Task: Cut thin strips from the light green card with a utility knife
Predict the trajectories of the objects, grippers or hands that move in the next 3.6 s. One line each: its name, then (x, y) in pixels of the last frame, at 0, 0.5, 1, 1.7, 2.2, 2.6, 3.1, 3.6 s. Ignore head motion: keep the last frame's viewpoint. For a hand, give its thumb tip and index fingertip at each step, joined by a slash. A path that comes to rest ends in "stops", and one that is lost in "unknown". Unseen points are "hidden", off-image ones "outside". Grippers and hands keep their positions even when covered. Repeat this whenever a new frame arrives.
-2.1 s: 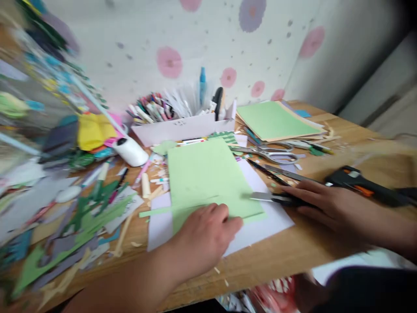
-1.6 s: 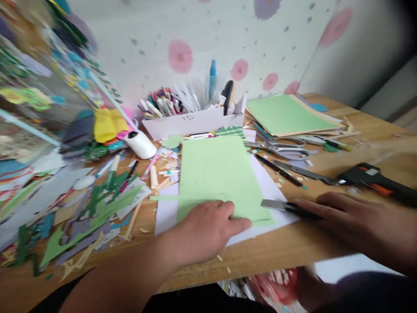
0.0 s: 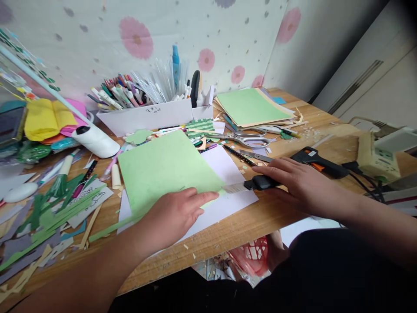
black utility knife: (261, 183) (261, 186) (257, 191) (239, 194) (236, 193) (238, 192) (238, 193) (236, 189)
light green card sheet: (166, 174) (136, 255) (139, 255) (142, 233) (144, 224) (144, 223) (144, 223) hidden
thin light green strip: (134, 219) (175, 266) (197, 230) (197, 237) stops
left hand: (198, 208)/(214, 197) (195, 173)/(199, 171) (195, 203)/(199, 178) (199, 212)/(203, 183) (198, 210)/(204, 184) (198, 210)/(201, 182) (199, 211)/(196, 179) unknown
right hand: (267, 187)/(252, 173) (268, 193)/(252, 178) (268, 201)/(248, 181) (257, 204)/(231, 191) (259, 217)/(229, 190) (260, 223)/(231, 189) (264, 211)/(232, 189) (259, 197)/(231, 186)

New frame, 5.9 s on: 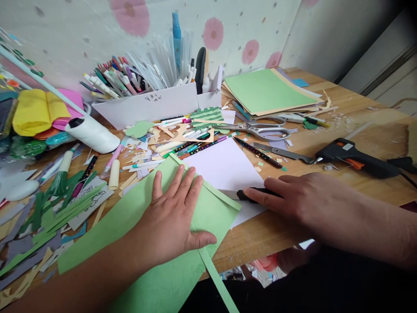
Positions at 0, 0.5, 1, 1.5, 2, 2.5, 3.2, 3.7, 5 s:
black utility knife: hidden (254, 196) (247, 197) (243, 193) (242, 192) (246, 192) (243, 197) hidden (234, 184)
thin light green strip: (207, 261) (205, 258) (205, 258) (205, 258) (205, 258) (203, 263) (205, 255) (207, 248) (207, 248)
thin light green strip: (207, 185) (208, 186) (208, 186) (208, 186) (208, 186) (214, 193) stops

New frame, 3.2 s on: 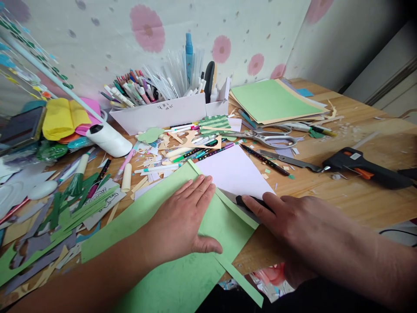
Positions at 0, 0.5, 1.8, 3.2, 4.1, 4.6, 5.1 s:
black utility knife: (251, 203) hidden (242, 189) (249, 194) (245, 196) (246, 187) (243, 189)
light green card sheet: (175, 239) (176, 239) (177, 237) (188, 240) (186, 238) stops
thin light green strip: (215, 259) (217, 252) (217, 252) (215, 255) (213, 248) stops
thin light green strip: (223, 197) (223, 197) (223, 197) (236, 210) stops

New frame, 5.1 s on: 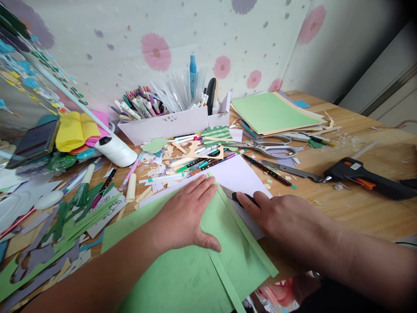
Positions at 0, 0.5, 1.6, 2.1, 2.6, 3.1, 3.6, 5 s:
black utility knife: (246, 199) (245, 196) (241, 191) (240, 192) (240, 190) (246, 191) (237, 185) (266, 183)
light green card sheet: (190, 249) (191, 248) (189, 243) (189, 246) (190, 246) (187, 241) (188, 237) outside
thin light green strip: (217, 263) (217, 263) (217, 263) (217, 263) (217, 263) (217, 263) (217, 263) (206, 203)
thin light green strip: (238, 222) (238, 222) (238, 222) (238, 222) (238, 222) (238, 222) (238, 222) (223, 191)
left hand: (223, 248)/(216, 186) (223, 255)/(215, 186) (224, 246)/(215, 184) (223, 245)/(215, 185) (223, 246)/(216, 186) (224, 248)/(215, 185) (224, 256)/(215, 186) (208, 196)/(210, 185)
right hand: (258, 213)/(240, 196) (261, 209)/(239, 194) (261, 201)/(236, 190) (253, 205)/(238, 192) (253, 202)/(235, 188) (266, 197)/(238, 188) (252, 194)/(232, 183) (253, 212)/(233, 205)

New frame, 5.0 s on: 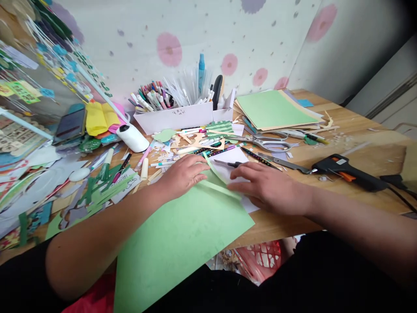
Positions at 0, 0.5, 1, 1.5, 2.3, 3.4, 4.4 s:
black utility knife: (242, 166) (242, 166) (242, 166) (242, 166) (242, 166) (259, 157) (273, 163)
light green card sheet: (179, 230) (179, 227) (184, 222) (184, 222) (184, 222) (177, 226) (171, 231)
thin light green strip: (205, 183) (197, 195) (198, 192) (210, 191) (208, 183) (253, 140) (253, 140)
thin light green strip: (220, 175) (216, 170) (217, 175) (221, 186) (220, 185) (260, 142) (260, 142)
left hand: (207, 177)/(210, 170) (204, 198)/(203, 194) (202, 191)/(203, 197) (212, 193)/(208, 183) (205, 184)/(194, 189) (181, 203)/(177, 171) (179, 170)/(177, 176)
right hand: (243, 190)/(227, 186) (241, 192)/(231, 186) (241, 189)/(237, 190) (231, 203)/(231, 191) (232, 190)/(229, 188) (262, 164)/(254, 156) (239, 260)/(217, 245)

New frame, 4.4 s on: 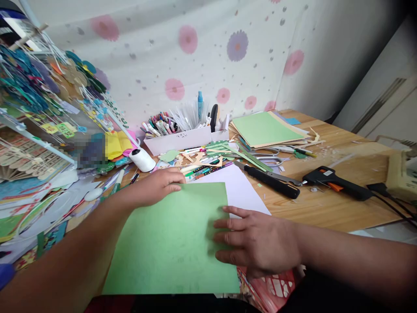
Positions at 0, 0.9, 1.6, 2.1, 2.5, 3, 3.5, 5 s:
light green card sheet: (176, 237) (210, 175) (206, 174) (206, 174) (206, 173) (206, 172) (207, 173) (206, 176)
left hand: (183, 186)/(181, 191) (224, 216)/(217, 204) (215, 211)/(209, 216) (219, 210)/(216, 213) (214, 208)/(229, 210) (213, 207)/(230, 207) (216, 208)/(228, 210) (205, 209)/(215, 210)
right hand: (238, 271)/(217, 257) (234, 204)/(232, 206) (237, 201)/(236, 203) (235, 200)/(241, 204) (238, 199)/(242, 200) (238, 199)/(243, 200) (244, 196)/(249, 196) (237, 222)/(224, 207)

